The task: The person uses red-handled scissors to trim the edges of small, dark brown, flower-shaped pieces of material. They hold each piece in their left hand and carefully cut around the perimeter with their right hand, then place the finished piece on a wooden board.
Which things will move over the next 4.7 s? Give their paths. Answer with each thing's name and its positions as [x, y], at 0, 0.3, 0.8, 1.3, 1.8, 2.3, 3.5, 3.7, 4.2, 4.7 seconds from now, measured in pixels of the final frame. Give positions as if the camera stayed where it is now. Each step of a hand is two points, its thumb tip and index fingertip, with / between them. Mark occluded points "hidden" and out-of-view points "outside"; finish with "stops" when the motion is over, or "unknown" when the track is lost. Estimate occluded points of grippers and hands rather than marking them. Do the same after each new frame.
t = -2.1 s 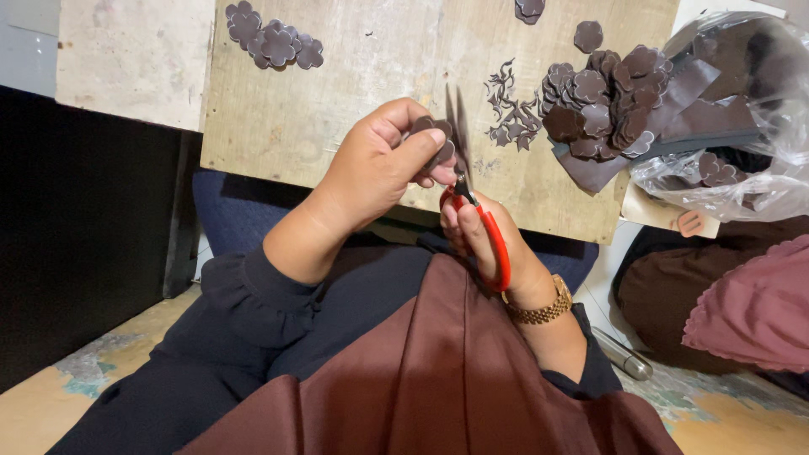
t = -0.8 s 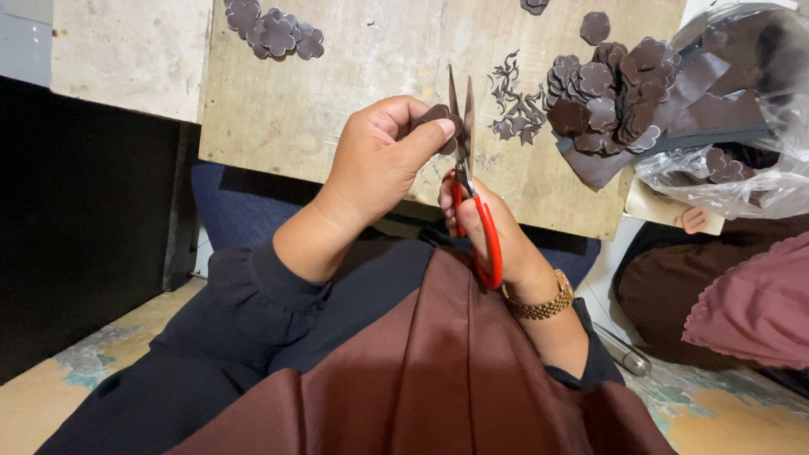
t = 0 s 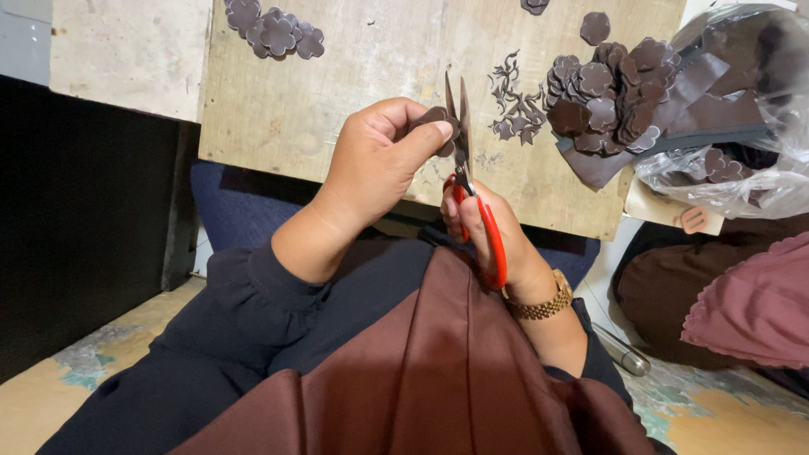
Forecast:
dark brown flower-shaped piece: [437, 129] [438, 127] [441, 129] [432, 130] [438, 121] [436, 127] [439, 115] [439, 117] [445, 117] [448, 115]
right hand: [470, 199]/[450, 217] [470, 199]/[450, 214] [474, 203]/[440, 196] [468, 203]/[449, 220] [467, 199]/[447, 214] [467, 201]/[446, 212] [456, 211]/[434, 209] [455, 212]/[433, 208] [456, 211]/[431, 205] [460, 202]/[434, 207]

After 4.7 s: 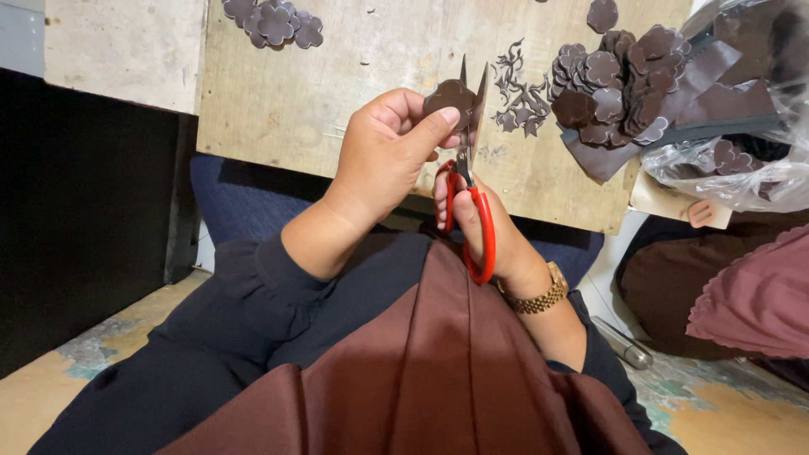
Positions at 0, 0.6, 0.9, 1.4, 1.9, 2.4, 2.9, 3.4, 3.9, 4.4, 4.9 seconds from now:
red-handled scissors: [464, 169] [464, 167] [463, 167] [458, 171] [455, 174] stops
dark brown flower-shaped piece: [450, 105] [449, 103] [447, 103] [437, 104] [432, 104] [430, 104] [432, 109] [431, 107] [432, 111] [436, 115] [440, 119]
left hand: [449, 113]/[444, 123] [449, 113]/[446, 120] [446, 112]/[445, 117] [438, 111]/[436, 118] [434, 111]/[426, 120] [436, 116]/[430, 109] [437, 121]/[429, 115] [436, 121]/[427, 113] [428, 110]/[426, 103] [436, 126]/[425, 120] [439, 129]/[427, 123]

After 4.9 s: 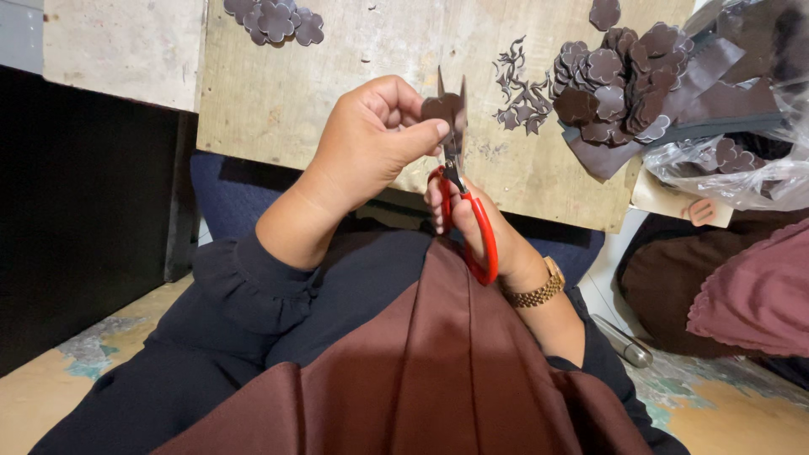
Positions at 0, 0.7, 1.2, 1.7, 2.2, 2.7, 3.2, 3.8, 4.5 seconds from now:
dark brown flower-shaped piece: [442, 115] [446, 126] [443, 130] [452, 134] stops
left hand: [440, 125]/[429, 119] [448, 138]/[442, 136] [445, 130]/[443, 128] [451, 130]/[452, 139] [449, 133]/[450, 128] [448, 132]/[451, 127] [443, 127]/[451, 129] [452, 134]/[455, 133] [448, 129]/[452, 127]
right hand: [463, 204]/[433, 203] [470, 207]/[430, 183] [471, 208]/[430, 174] [476, 210]/[430, 207] [478, 204]/[431, 189] [481, 205]/[432, 205] [485, 212]/[427, 204] [478, 196]/[438, 177] [475, 210]/[432, 196]

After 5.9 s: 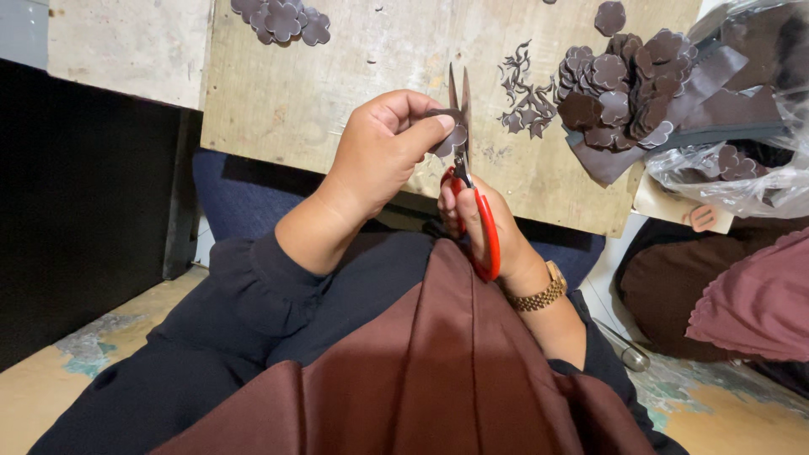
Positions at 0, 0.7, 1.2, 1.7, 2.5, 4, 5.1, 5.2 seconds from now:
dark brown flower-shaped piece: [445, 131] [433, 134] [435, 135] [429, 136] [419, 133] [433, 115] [429, 110] [428, 111]
left hand: [445, 121]/[448, 118] [437, 123]/[438, 125] [439, 121]/[441, 126] [435, 124]/[437, 128] [427, 123]/[428, 127] [441, 117]/[441, 128] [434, 118]/[435, 126] [433, 119]/[433, 127]
right hand: [465, 190]/[445, 207] [458, 201]/[441, 211] [459, 195]/[443, 214] [458, 197]/[444, 219] [450, 202]/[445, 225] [464, 189]/[447, 210] stops

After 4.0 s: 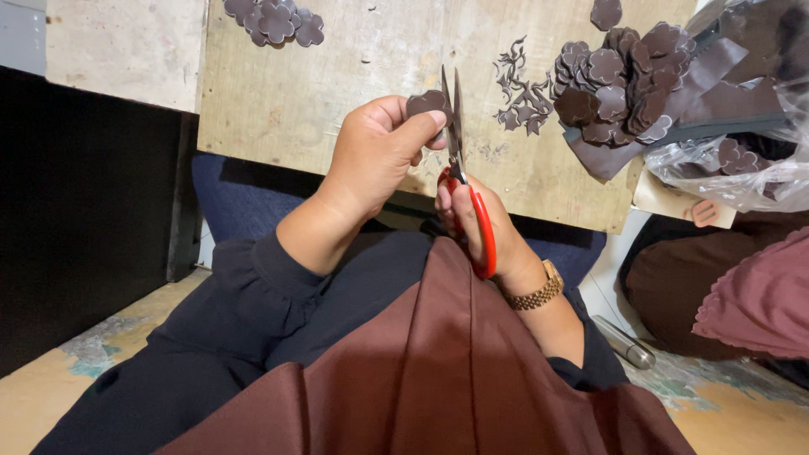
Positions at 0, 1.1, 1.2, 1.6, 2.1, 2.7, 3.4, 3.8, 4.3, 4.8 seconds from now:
red-handled scissors: [458, 172] [454, 175] [454, 176] [460, 167] [457, 175] [458, 171] [456, 175] [452, 182] stops
left hand: [437, 116]/[436, 126] [430, 116]/[430, 124] [428, 117]/[429, 126] [440, 120]/[445, 127] [437, 119]/[437, 128] [442, 119]/[443, 128] [434, 116]/[440, 125] [433, 131]/[428, 145] [431, 131]/[429, 145] [429, 137]/[426, 147]
right hand: [461, 187]/[445, 209] [455, 191]/[443, 211] [456, 192]/[444, 213] [460, 183]/[445, 202] [459, 195]/[438, 202] [462, 188]/[439, 201] [459, 192]/[443, 210] [458, 205]/[435, 210] stops

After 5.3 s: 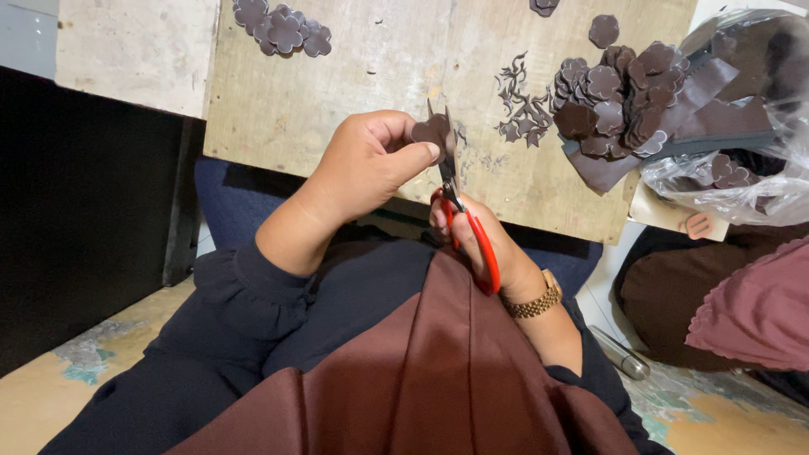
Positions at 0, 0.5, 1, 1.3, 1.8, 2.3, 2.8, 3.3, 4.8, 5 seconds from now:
dark brown flower-shaped piece: [431, 135] [428, 140] [427, 139] [431, 142] [428, 139] [438, 144] [438, 143] [432, 143] [444, 156] [447, 155]
left hand: [431, 148]/[429, 159] [434, 150]/[432, 164] [434, 147]/[435, 157] [436, 152]/[439, 159] [435, 149]/[439, 156] [438, 148]/[440, 147] [442, 147]/[446, 145] [435, 150]/[435, 145] [445, 153]/[447, 160] [448, 154]/[448, 159]
right hand: [460, 217]/[440, 227] [459, 220]/[433, 226] [460, 216]/[439, 228] [461, 221]/[425, 212] [461, 218]/[434, 220] [466, 219]/[428, 210] [464, 219]/[431, 217] [461, 227]/[428, 212] [468, 215]/[437, 218] [466, 207]/[436, 210]

